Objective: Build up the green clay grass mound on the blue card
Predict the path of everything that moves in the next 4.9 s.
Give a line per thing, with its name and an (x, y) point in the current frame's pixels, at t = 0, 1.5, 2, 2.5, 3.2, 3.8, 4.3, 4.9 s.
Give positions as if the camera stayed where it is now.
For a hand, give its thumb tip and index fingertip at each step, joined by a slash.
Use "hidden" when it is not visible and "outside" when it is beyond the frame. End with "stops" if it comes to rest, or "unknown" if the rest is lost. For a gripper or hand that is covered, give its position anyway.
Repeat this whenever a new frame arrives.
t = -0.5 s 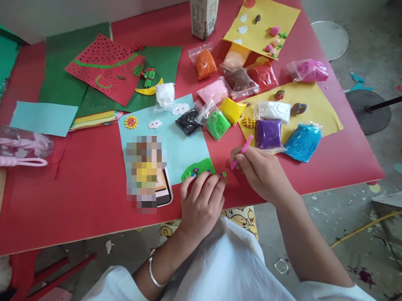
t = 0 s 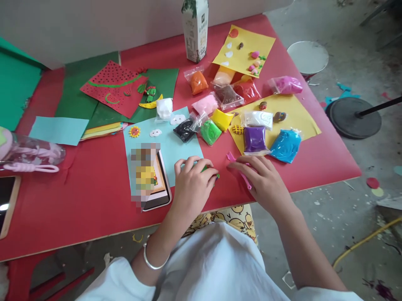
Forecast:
pink plastic clay knife: (241, 171) (229, 174) (229, 174) (229, 174) (229, 174) (226, 164) (222, 168) (222, 168)
small green clay piece: (217, 176) (214, 198) (214, 196) (215, 196) (217, 186) (217, 176) stops
left hand: (213, 175)/(218, 176) (208, 196)/(211, 203) (208, 192)/(211, 198) (209, 193)/(214, 196) (212, 184)/(215, 186) (211, 178)/(214, 175) (218, 192)/(224, 185) (220, 178)/(229, 171)
right hand: (244, 171)/(228, 166) (216, 196)/(213, 197) (215, 195)/(213, 194) (217, 192)/(218, 196) (237, 171)/(230, 165) (236, 171)/(223, 168) (232, 175)/(220, 174) (239, 189)/(222, 183)

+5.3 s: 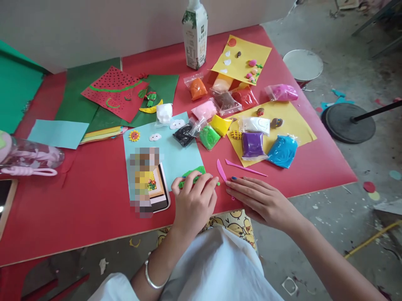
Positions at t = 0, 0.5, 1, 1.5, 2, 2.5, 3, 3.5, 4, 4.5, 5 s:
pink plastic clay knife: (224, 176) (244, 201) (241, 176) (238, 166) (233, 166) (232, 168) (241, 167) (244, 179) (245, 176) (242, 174) (240, 174)
left hand: (211, 185)/(218, 181) (230, 193)/(236, 191) (219, 201)/(223, 193) (219, 201)/(222, 186) (219, 200)/(220, 186) (220, 200)/(221, 185) (217, 198)/(218, 192) (214, 186)/(217, 185) (222, 203)/(224, 188) (220, 201)/(223, 188) (219, 200)/(222, 187)
right hand: (241, 202)/(226, 190) (269, 213)/(255, 212) (245, 176)/(234, 177) (234, 170)/(230, 177) (229, 172)/(224, 179) (229, 174)/(223, 180) (235, 169)/(229, 176) (237, 175)/(225, 173) (237, 177)/(232, 181) (236, 181)/(232, 183) (235, 181)/(230, 185)

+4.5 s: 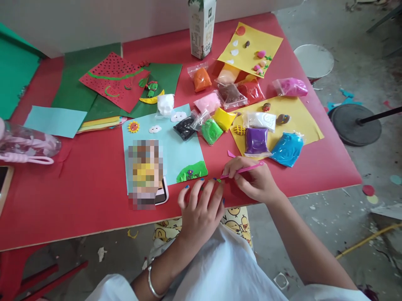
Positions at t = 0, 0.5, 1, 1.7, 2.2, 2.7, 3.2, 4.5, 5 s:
pink plastic clay knife: (243, 170) (242, 170) (240, 171) (239, 172) (241, 171) (240, 171) (243, 170) (226, 173) (226, 173)
small green clay piece: (219, 181) (220, 181) (219, 180) (219, 180) (219, 180) (218, 180) (219, 180) (189, 171) (166, 141)
left hand: (218, 197)/(222, 184) (218, 196)/(222, 183) (218, 197)/(223, 183) (218, 196)/(222, 183) (217, 196)/(222, 182) (217, 196)/(222, 182) (218, 197)/(224, 183) (187, 176)/(188, 169) (162, 147)/(163, 142)

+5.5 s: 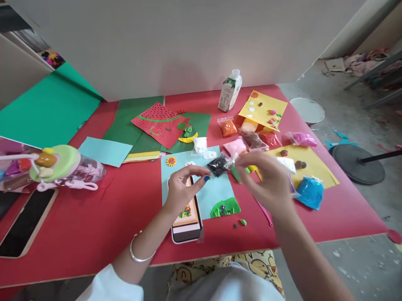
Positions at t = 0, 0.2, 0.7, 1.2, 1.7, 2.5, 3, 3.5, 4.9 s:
small green clay piece: (209, 175) (207, 174) (212, 177) (211, 180) (212, 177) (211, 178) (213, 181) (211, 188) (213, 187)
left hand: (208, 177)/(208, 175) (204, 175)/(204, 174) (208, 177)/(209, 174) (210, 178)/(210, 179) (210, 178)/(210, 176) (207, 175)/(209, 175) (211, 180)/(210, 181) (211, 185)/(213, 185) (208, 182)/(210, 180)

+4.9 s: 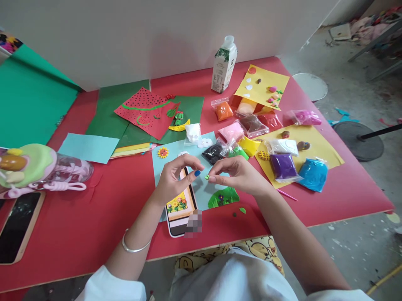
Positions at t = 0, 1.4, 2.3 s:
right hand: (207, 183)/(208, 181) (208, 174)/(209, 175) (208, 176)/(209, 176)

